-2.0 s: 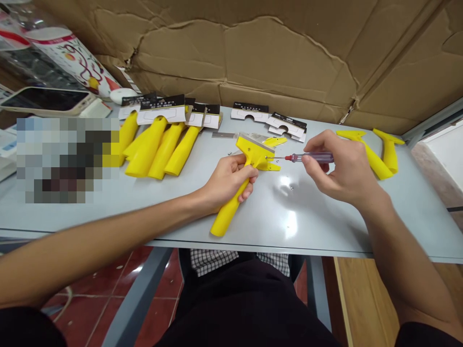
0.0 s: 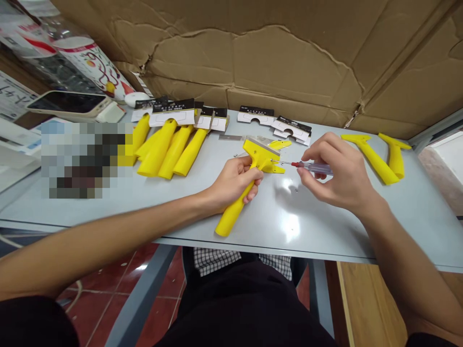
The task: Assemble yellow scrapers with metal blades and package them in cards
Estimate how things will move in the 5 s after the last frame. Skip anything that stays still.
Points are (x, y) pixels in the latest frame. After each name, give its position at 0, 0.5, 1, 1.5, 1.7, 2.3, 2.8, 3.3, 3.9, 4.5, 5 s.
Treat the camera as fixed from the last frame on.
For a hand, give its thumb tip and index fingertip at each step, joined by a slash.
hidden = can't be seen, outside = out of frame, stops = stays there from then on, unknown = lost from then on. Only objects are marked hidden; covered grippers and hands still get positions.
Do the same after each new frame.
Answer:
yellow scraper with metal blade: (245, 186) (244, 187) (245, 187) (244, 186) (245, 185) (245, 186) (244, 186) (241, 181) (237, 171) (235, 171) (243, 164)
small screwdriver with clear and red handle: (305, 166) (306, 158) (304, 163) (304, 165) (304, 165) (303, 165) (300, 171) (303, 160) (322, 154) stops
left hand: (266, 177)/(259, 176) (265, 178)/(258, 177) (265, 178)/(259, 176) (265, 176)/(257, 175) (265, 176)/(256, 177) (265, 176)/(256, 177) (265, 175)/(256, 179) (262, 165)/(254, 173) (259, 155)/(248, 166) (255, 138)/(249, 153) (257, 144)/(258, 141)
right hand: (302, 167)/(302, 167) (304, 158)/(301, 156) (303, 165)/(297, 169) (306, 170)/(303, 169) (300, 165)/(302, 168) (303, 168)/(298, 169) (300, 174)/(294, 169) (306, 169)/(303, 166) (322, 160)/(319, 156) (321, 160)/(319, 155) (318, 159)/(319, 155)

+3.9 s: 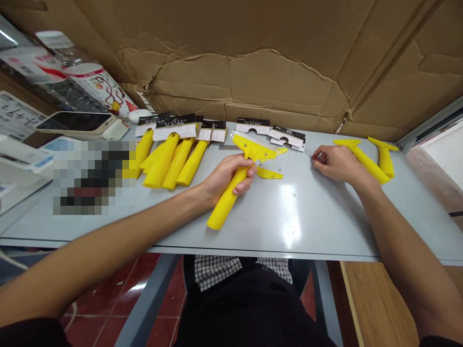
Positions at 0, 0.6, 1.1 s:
left hand: (257, 162)/(248, 174) (253, 148)/(249, 161) (255, 152)/(255, 149)

